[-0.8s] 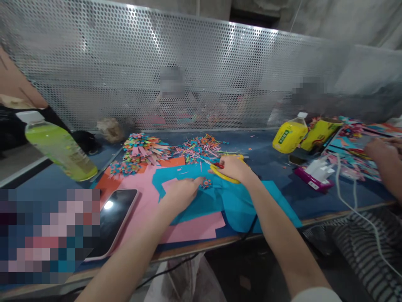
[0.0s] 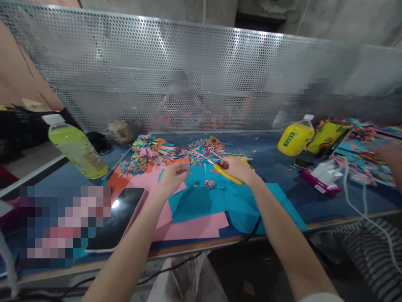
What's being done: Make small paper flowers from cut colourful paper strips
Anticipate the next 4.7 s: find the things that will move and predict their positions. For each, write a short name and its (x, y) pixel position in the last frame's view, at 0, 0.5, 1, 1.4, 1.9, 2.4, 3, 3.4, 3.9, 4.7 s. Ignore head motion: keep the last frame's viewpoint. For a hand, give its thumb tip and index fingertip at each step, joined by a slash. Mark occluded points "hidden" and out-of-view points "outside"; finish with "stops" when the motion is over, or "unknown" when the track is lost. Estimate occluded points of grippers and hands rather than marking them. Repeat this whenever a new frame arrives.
yellow-handled scissors: (219, 167) (218, 169) (215, 170) (214, 170) (214, 172) stops
small pink paper piece: (182, 168) (176, 180) (176, 157) (176, 156) (180, 158) (180, 159) (180, 159) (181, 159) (181, 160) (184, 163)
narrow pink paper strip: (194, 181) (190, 193) stops
left hand: (190, 173)/(189, 165) (178, 184)/(176, 175) (185, 163)/(180, 157) (185, 163)/(178, 157) (190, 167)/(181, 159) (190, 167)/(181, 160) (191, 167)/(183, 160) (191, 167)/(183, 160) (192, 168)/(185, 160) (193, 170)/(189, 165)
right hand: (215, 170)/(221, 169) (214, 172)/(221, 171) (209, 174)/(214, 174) (208, 174)/(213, 174) (207, 176)/(213, 174) stops

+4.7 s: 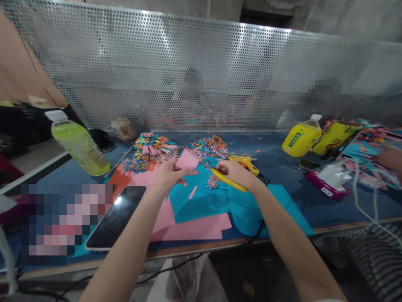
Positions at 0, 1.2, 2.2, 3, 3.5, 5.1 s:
small pink paper piece: (187, 162) (175, 181) (182, 171) (179, 160) (182, 162) (187, 167)
left hand: (197, 170)/(193, 164) (175, 179)/(174, 172) (182, 172)/(178, 162) (184, 161)/(177, 153) (188, 162)/(181, 154) (193, 169)/(185, 160)

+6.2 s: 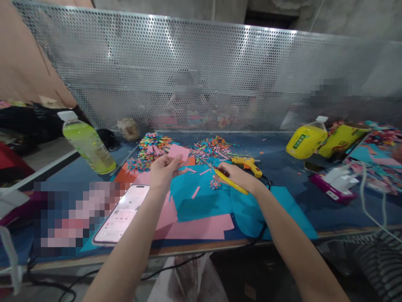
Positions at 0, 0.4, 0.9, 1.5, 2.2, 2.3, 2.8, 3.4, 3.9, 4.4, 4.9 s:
small pink paper piece: (178, 154) (184, 157) (187, 158) (191, 161) (190, 162) (191, 163) (191, 164) (184, 157) stops
left hand: (185, 157)/(177, 160) (191, 160)/(185, 163) (193, 162)/(187, 164) (196, 165)/(190, 166) (196, 166)/(189, 167) (196, 167)/(190, 168) (196, 166)/(189, 167) (190, 159)/(185, 160) (192, 161)/(187, 163) stops

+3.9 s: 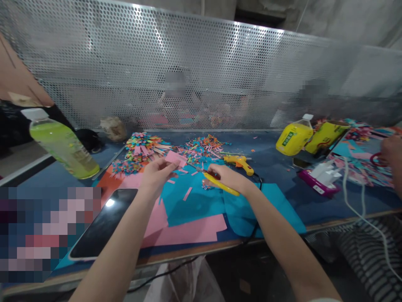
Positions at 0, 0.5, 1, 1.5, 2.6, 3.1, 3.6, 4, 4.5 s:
left hand: (182, 162)/(177, 163) (182, 162)/(176, 165) (182, 163)/(177, 164) (183, 166)/(180, 167) (179, 161)/(174, 162) (181, 162)/(174, 162) (181, 163)/(167, 158) stops

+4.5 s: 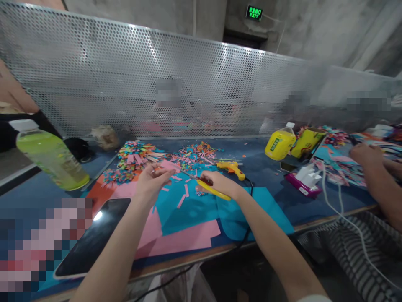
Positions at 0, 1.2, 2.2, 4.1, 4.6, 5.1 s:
yellow-handled scissors: (202, 184) (203, 183) (200, 183) (212, 177) stops
left hand: (176, 171)/(163, 166) (174, 169)/(165, 162) (182, 174)/(173, 165) (157, 182)/(158, 166) (158, 190)/(168, 172) unknown
right hand: (197, 190)/(203, 185) (199, 190)/(207, 186) (197, 189)/(203, 185) (205, 174)/(214, 172) stops

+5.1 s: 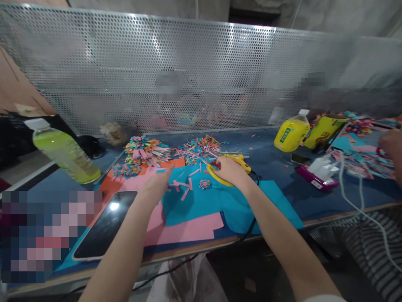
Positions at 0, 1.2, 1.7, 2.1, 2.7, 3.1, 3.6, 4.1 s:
yellow-handled scissors: (214, 170) (214, 171) (215, 170) (216, 169) (220, 166) (221, 165) (221, 165) (225, 168)
right hand: (207, 170)/(217, 167) (209, 170)/(218, 169) (210, 170)/(218, 167) (211, 168)/(220, 166) (214, 165)/(224, 165) (215, 164)/(225, 164) (216, 164)/(226, 165) (221, 166)/(227, 166)

